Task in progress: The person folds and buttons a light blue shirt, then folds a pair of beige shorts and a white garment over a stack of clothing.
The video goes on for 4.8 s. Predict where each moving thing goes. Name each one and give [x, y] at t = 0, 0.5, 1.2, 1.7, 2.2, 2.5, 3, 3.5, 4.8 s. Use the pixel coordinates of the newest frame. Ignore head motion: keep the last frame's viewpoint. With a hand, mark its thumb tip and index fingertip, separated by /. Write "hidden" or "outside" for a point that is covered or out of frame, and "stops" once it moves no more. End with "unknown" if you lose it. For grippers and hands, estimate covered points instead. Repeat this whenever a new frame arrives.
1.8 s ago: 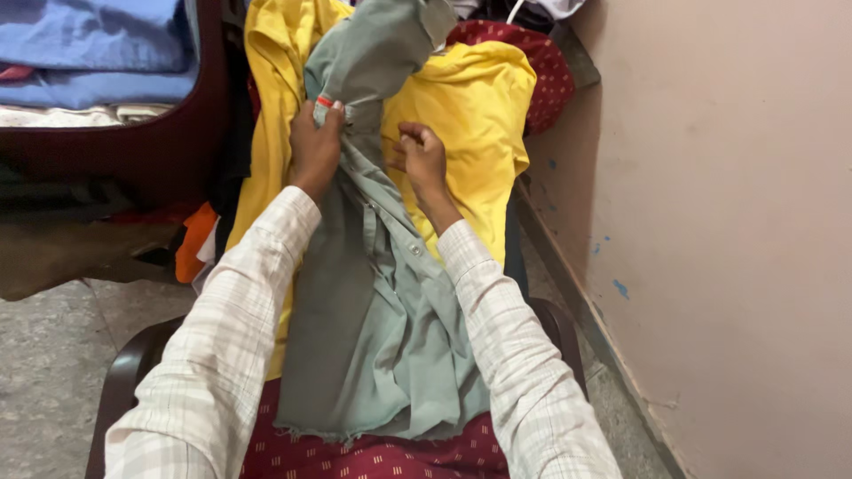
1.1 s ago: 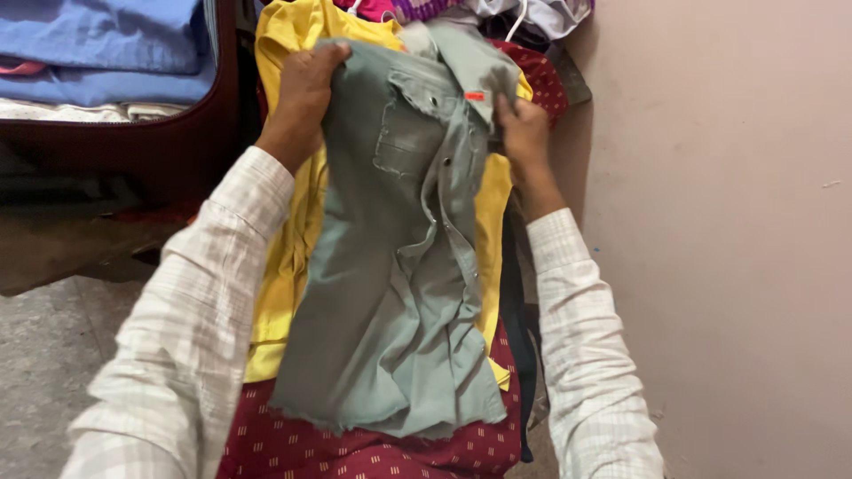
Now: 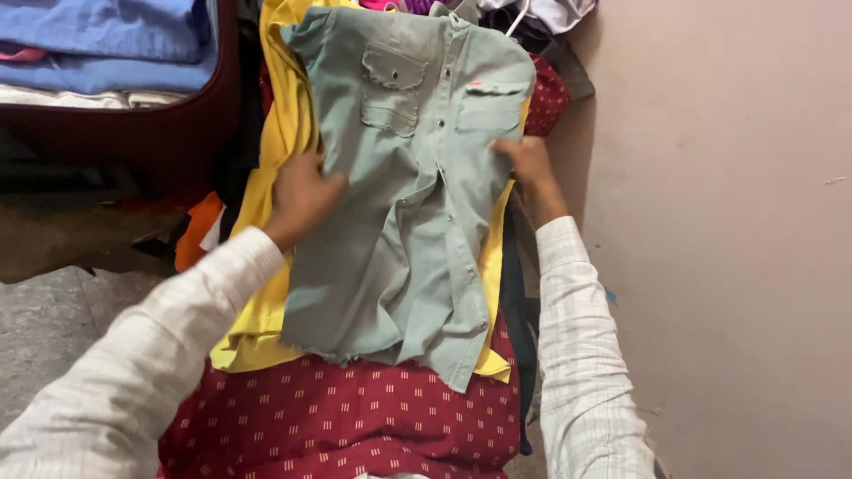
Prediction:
pale blue-green button-up shirt: [406, 193] [399, 197] [396, 222] [387, 237] [390, 256] [392, 257] [394, 234] [389, 225] [384, 232]
left hand: [342, 174]/[323, 161] [328, 206]/[334, 215] [264, 332]/[274, 333] [339, 123]/[324, 105] [366, 166]/[359, 151] [390, 137]/[378, 108] [333, 44]/[341, 29] [335, 25]/[330, 19] [338, 62]/[315, 49]
right hand: [502, 141]/[492, 148] [491, 169]/[475, 169] [537, 249]/[517, 243] [487, 145]/[501, 113] [444, 164]/[440, 105] [461, 180]/[444, 131] [544, 97]/[536, 85] [390, 139]/[410, 91] [364, 172]/[395, 97]

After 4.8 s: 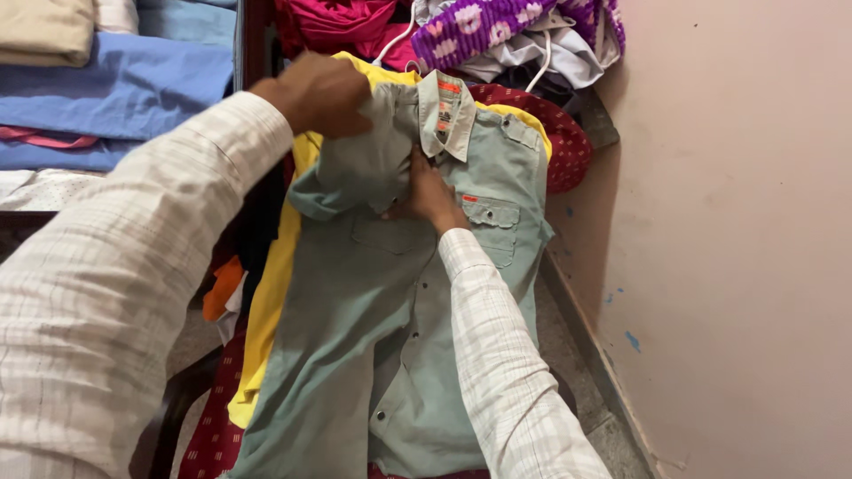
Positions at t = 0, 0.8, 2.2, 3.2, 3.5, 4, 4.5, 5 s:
pale blue-green button-up shirt: [406, 286] [408, 298] [390, 274] [408, 267] [415, 269] [418, 264] [419, 273] [419, 273]
left hand: [362, 120]/[338, 107] [405, 170]/[417, 139] [243, 303]/[257, 231] [351, 319]/[342, 282] [385, 298]/[381, 267] [386, 291]/[381, 261] [452, 145]/[451, 163] [456, 68]/[442, 66]
right hand: [387, 220]/[419, 142] [457, 148]/[452, 120] [405, 47]/[430, 4] [539, 150]/[550, 151] [519, 167]/[529, 159] [492, 206]/[516, 178] [466, 206]/[482, 191] [513, 258]/[499, 232]

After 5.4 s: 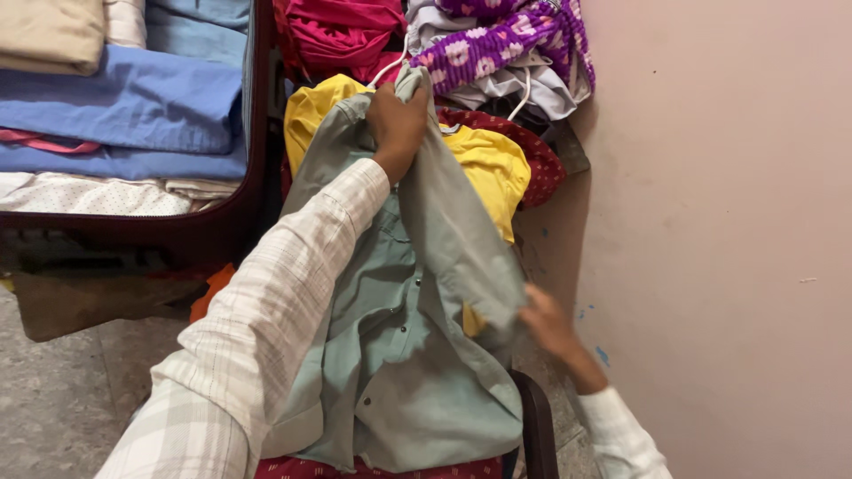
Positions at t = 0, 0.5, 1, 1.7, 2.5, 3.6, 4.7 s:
pale blue-green button-up shirt: [402, 286] [409, 283] [398, 278] [396, 264] [388, 274] [400, 284] [404, 277]
left hand: [426, 84]/[407, 93] [485, 154]/[480, 150] [363, 125]/[334, 104] [368, 134]/[372, 92] [345, 437]/[344, 410] [410, 246]/[411, 221] [426, 221]/[420, 212]
right hand: [526, 311]/[517, 299] [599, 342]/[583, 305] [506, 233]/[522, 221] [503, 207]/[517, 191] [401, 409]/[403, 378] [424, 220]/[432, 219] [430, 220]/[430, 216]

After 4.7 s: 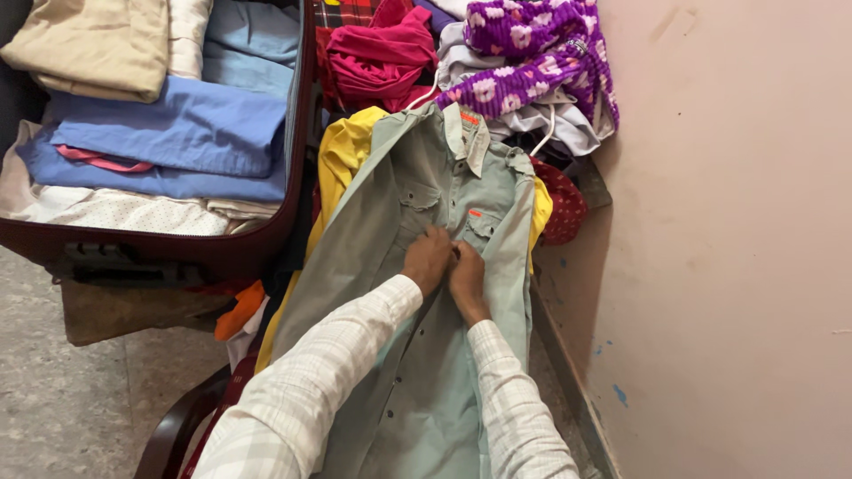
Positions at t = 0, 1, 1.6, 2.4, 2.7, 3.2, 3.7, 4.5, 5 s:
left hand: [445, 249]/[439, 240] [437, 248]/[435, 248] [434, 253]/[434, 246] [441, 247]/[432, 244] [440, 249]/[432, 245] [438, 251]/[433, 245] [438, 253]/[432, 249] [449, 217]/[449, 214] [450, 212]/[444, 200]
right hand: [449, 249]/[449, 245] [451, 255]/[448, 247] [448, 249]/[448, 247] [452, 247]/[455, 250] [455, 236]/[463, 247] [454, 223]/[460, 219] [464, 211]/[463, 208] stops

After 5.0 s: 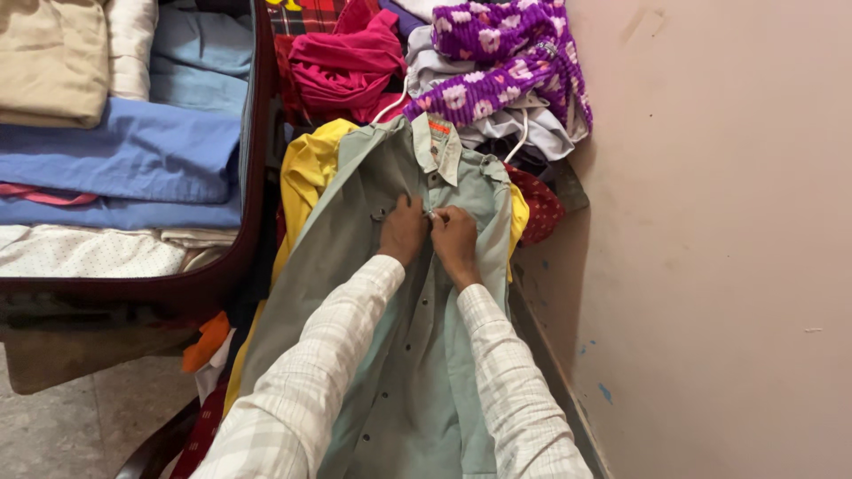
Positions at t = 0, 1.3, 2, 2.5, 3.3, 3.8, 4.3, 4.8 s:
left hand: [426, 218]/[418, 206] [425, 223]/[421, 219] [423, 222]/[413, 219] [423, 224]/[414, 217] [436, 194]/[428, 179] [429, 193]/[429, 185] stops
right hand: [435, 214]/[437, 214] [437, 221]/[438, 218] [449, 208]/[454, 206] [436, 187]/[446, 184] [442, 186]/[444, 188] stops

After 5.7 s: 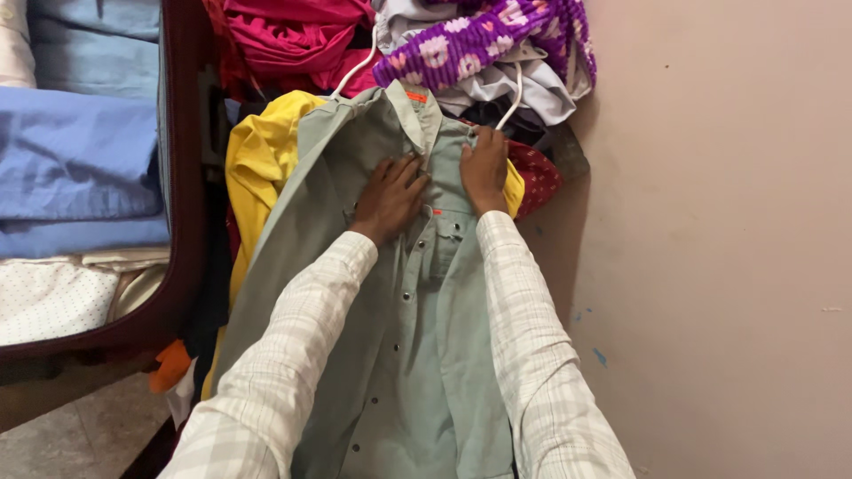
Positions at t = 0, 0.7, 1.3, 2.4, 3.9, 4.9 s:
pale blue-green button-up shirt: [399, 299] [404, 308] [407, 319] [405, 314] [394, 314] [402, 337]
left hand: [422, 198]/[426, 174] [459, 173]/[459, 149] [459, 190]/[461, 185] [408, 143]/[407, 106] [370, 181]/[366, 166] [482, 454]/[481, 444]
right hand: [465, 147]/[475, 131] [467, 171]/[473, 169] [480, 194]/[483, 193] [511, 171]/[505, 174] [503, 216]/[508, 204] [535, 422]/[556, 405]

